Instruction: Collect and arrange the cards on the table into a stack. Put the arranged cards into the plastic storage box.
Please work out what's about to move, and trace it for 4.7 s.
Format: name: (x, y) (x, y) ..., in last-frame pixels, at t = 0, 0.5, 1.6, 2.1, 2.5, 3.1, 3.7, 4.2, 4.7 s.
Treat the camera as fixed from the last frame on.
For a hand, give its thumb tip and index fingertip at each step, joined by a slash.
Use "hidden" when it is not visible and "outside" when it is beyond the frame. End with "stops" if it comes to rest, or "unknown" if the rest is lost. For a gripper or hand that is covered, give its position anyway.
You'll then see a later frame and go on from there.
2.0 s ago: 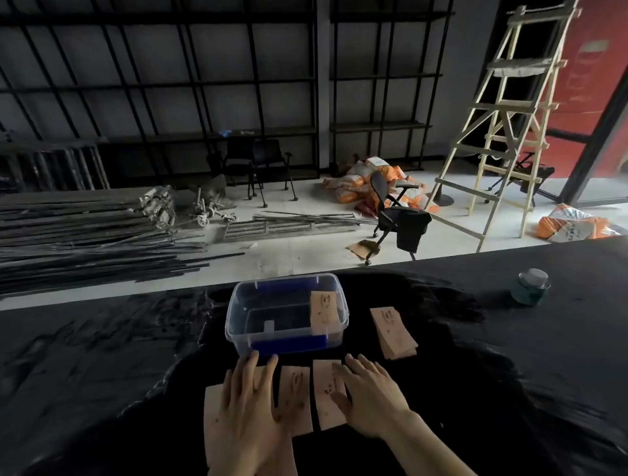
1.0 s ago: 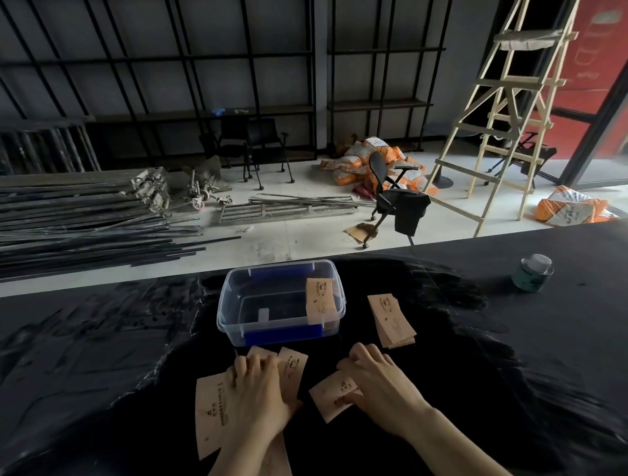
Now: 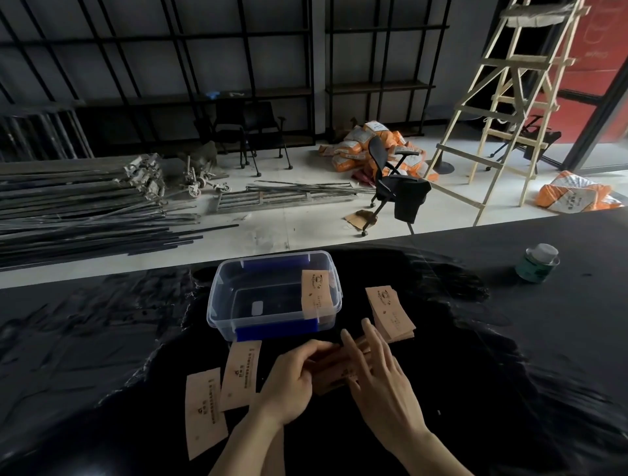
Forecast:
brown printed cards: (332, 367) (307, 372) (301, 376) (298, 403) (295, 390) (287, 378) (334, 335) (387, 314) (388, 334)
brown printed card: (240, 374) (241, 367) (223, 390) hidden hidden hidden hidden hidden hidden
brown printed card: (275, 457) (275, 457) (268, 463) (264, 395) hidden hidden hidden hidden hidden
left hand: (309, 370)/(337, 349) (248, 376)/(230, 344) (276, 459)/(254, 397) (262, 382)/(262, 347) (281, 358)/(282, 346) (266, 366)/(277, 347) (328, 345)/(322, 327) (382, 307)/(366, 302) (390, 346)/(379, 325)
right hand: (348, 394)/(347, 335) (326, 386)/(326, 352) (319, 383)/(317, 358) (315, 403)/(312, 380) (304, 400)/(296, 353) (301, 384)/(298, 341) (336, 348)/(342, 337) (398, 304)/(399, 299) (397, 333)/(389, 324)

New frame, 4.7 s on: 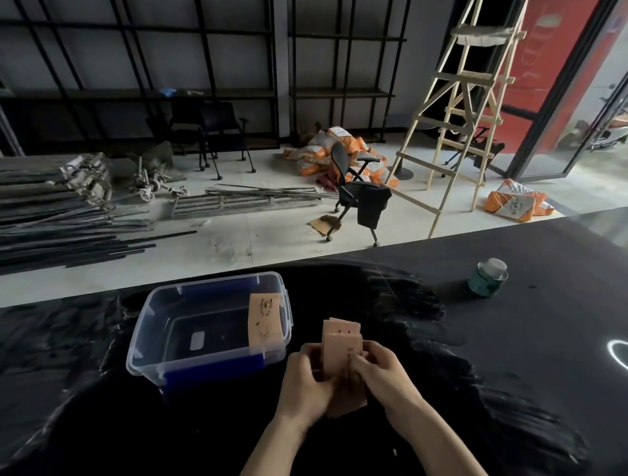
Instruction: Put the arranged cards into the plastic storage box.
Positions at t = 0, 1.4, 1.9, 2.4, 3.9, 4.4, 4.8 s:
brown printed cards: (342, 365) hidden hidden hidden (220, 425) (215, 385) (193, 363)

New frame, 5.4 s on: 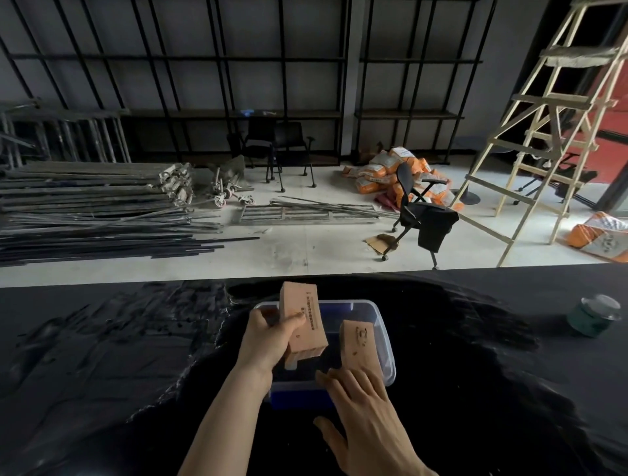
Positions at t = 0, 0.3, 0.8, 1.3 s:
brown printed cards: (302, 321) (321, 350) (326, 354) (329, 355)
left hand: (303, 315)/(289, 312) (321, 347)/(299, 341) (335, 349)/(320, 357) (338, 346)/(321, 355)
right hand: (313, 420)/(312, 373) (404, 353)/(410, 328) (405, 366)/(418, 337) (401, 367)/(417, 339)

